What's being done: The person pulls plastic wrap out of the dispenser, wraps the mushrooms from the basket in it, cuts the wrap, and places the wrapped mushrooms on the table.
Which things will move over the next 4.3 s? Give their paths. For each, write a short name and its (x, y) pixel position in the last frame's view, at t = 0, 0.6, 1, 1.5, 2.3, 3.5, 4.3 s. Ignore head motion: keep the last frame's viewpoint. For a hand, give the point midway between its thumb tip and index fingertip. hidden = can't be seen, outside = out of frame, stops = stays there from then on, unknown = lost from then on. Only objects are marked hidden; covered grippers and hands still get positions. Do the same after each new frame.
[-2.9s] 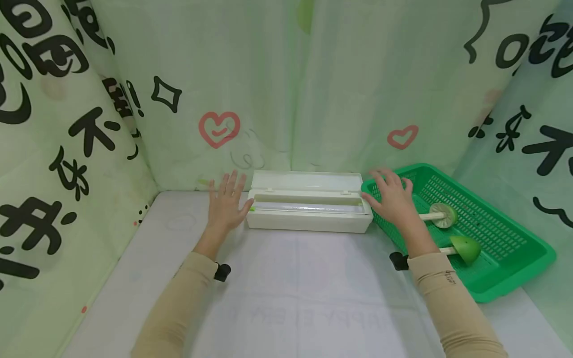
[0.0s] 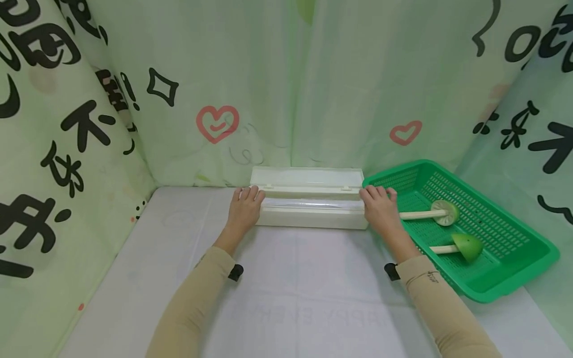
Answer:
clear plastic wrap: (311, 204) (311, 202) (312, 201) (312, 198) (316, 192) (322, 191) (326, 250)
left hand: (266, 196) (265, 192) (262, 188) (261, 182) (260, 170) (265, 167) (268, 273)
right hand: (370, 195) (375, 189) (381, 186) (387, 179) (400, 167) (427, 163) (418, 270)

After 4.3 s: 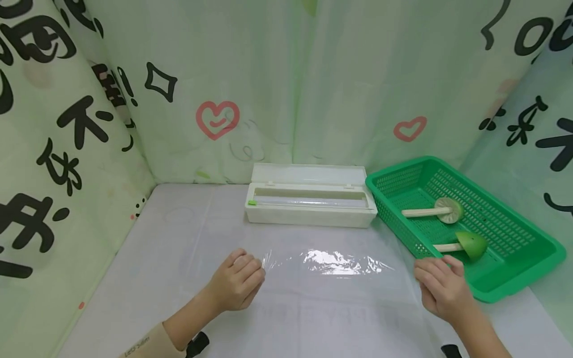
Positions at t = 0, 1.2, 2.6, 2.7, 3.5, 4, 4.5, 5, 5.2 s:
green-capped toy mushroom with white stem: (466, 246) (466, 246) (466, 246) (466, 246) (466, 246) (460, 244) (457, 243) (454, 234) (454, 221)
clear plastic wrap: (329, 251) (314, 266) stops
left hand: (270, 273) (271, 308) (269, 301) stops
right hand: (423, 271) (383, 314) (399, 258) (413, 236) (482, 240) (457, 252) (458, 250) (458, 235) (460, 223)

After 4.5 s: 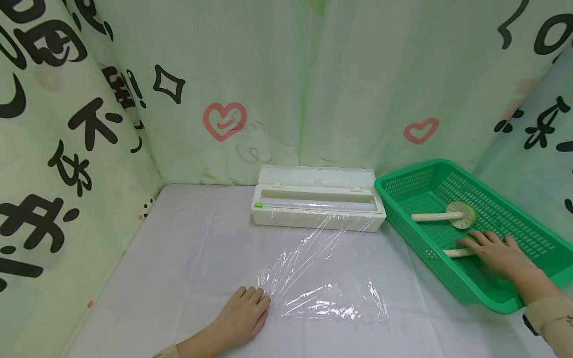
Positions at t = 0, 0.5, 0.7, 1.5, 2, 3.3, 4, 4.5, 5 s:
green-capped toy mushroom with white stem: (471, 252) (468, 242) (468, 229) (406, 244) (341, 265) (317, 288) stops
right hand: (471, 256) (471, 241) (474, 229) (408, 244) (352, 264) (325, 289) (357, 317) (363, 318) (366, 310)

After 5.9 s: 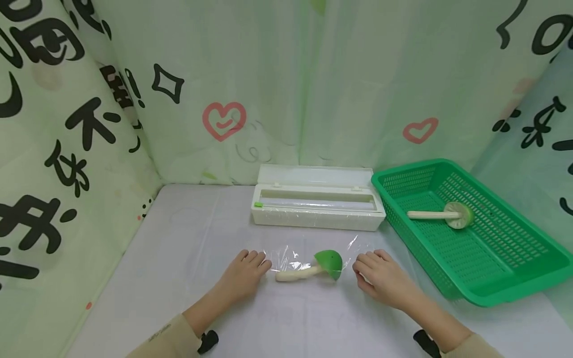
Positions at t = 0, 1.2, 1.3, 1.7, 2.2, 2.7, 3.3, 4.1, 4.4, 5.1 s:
green-capped toy mushroom with white stem: (317, 268) (315, 253) (315, 252) (315, 250) (314, 249) (314, 248) (318, 246) (317, 243) (320, 243) (324, 240)
clear plastic wrap: (311, 253) (307, 245) (307, 245) (307, 243) (306, 242) (308, 236) (312, 233) (314, 229) stops
left hand: (273, 265) (274, 248) (274, 247) (278, 245) (278, 244) (301, 246) (318, 248) stops
right hand: (363, 270) (344, 236) (343, 237) (341, 239) (338, 242) (332, 245) (333, 245) (337, 246) (339, 242) (339, 238)

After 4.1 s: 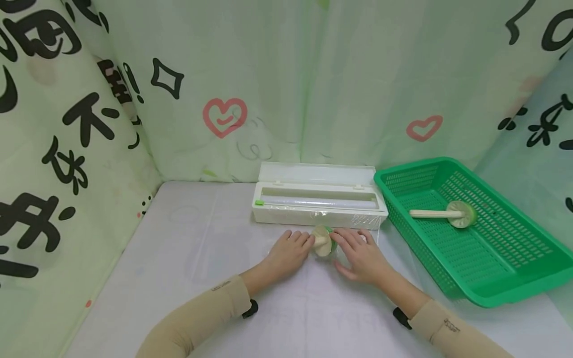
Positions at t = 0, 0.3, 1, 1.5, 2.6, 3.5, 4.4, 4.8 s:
green-capped toy mushroom with white stem: (319, 242) (322, 242) (326, 239) (324, 235) (326, 207) (330, 175) (333, 165) (337, 161)
clear plastic wrap: (316, 228) (317, 226) (314, 226) (316, 225) (316, 210) (318, 188) (321, 182) (323, 180)
left hand: (317, 242) (321, 242) (318, 244) (306, 237) (303, 207) (304, 178) (304, 169) (307, 166)
right hand: (339, 245) (340, 242) (341, 237) (343, 233) (345, 207) (351, 178) (355, 169) (359, 165)

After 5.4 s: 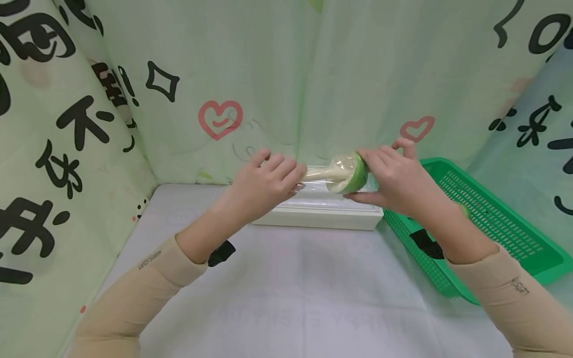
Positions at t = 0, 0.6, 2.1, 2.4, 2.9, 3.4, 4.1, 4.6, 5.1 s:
green-capped toy mushroom with white stem: (338, 173) (327, 274) (316, 264) (316, 259) (316, 250) (313, 245) (314, 239) stops
clear plastic wrap: (322, 188) (319, 252) (317, 244) (316, 240) (313, 235) (311, 231) stops
left hand: (305, 176) (302, 272) (299, 263) (303, 251) (311, 250) (312, 242) (311, 238) stops
right hand: (359, 178) (348, 276) (331, 267) (332, 258) (330, 247) (328, 241) (335, 238) stops

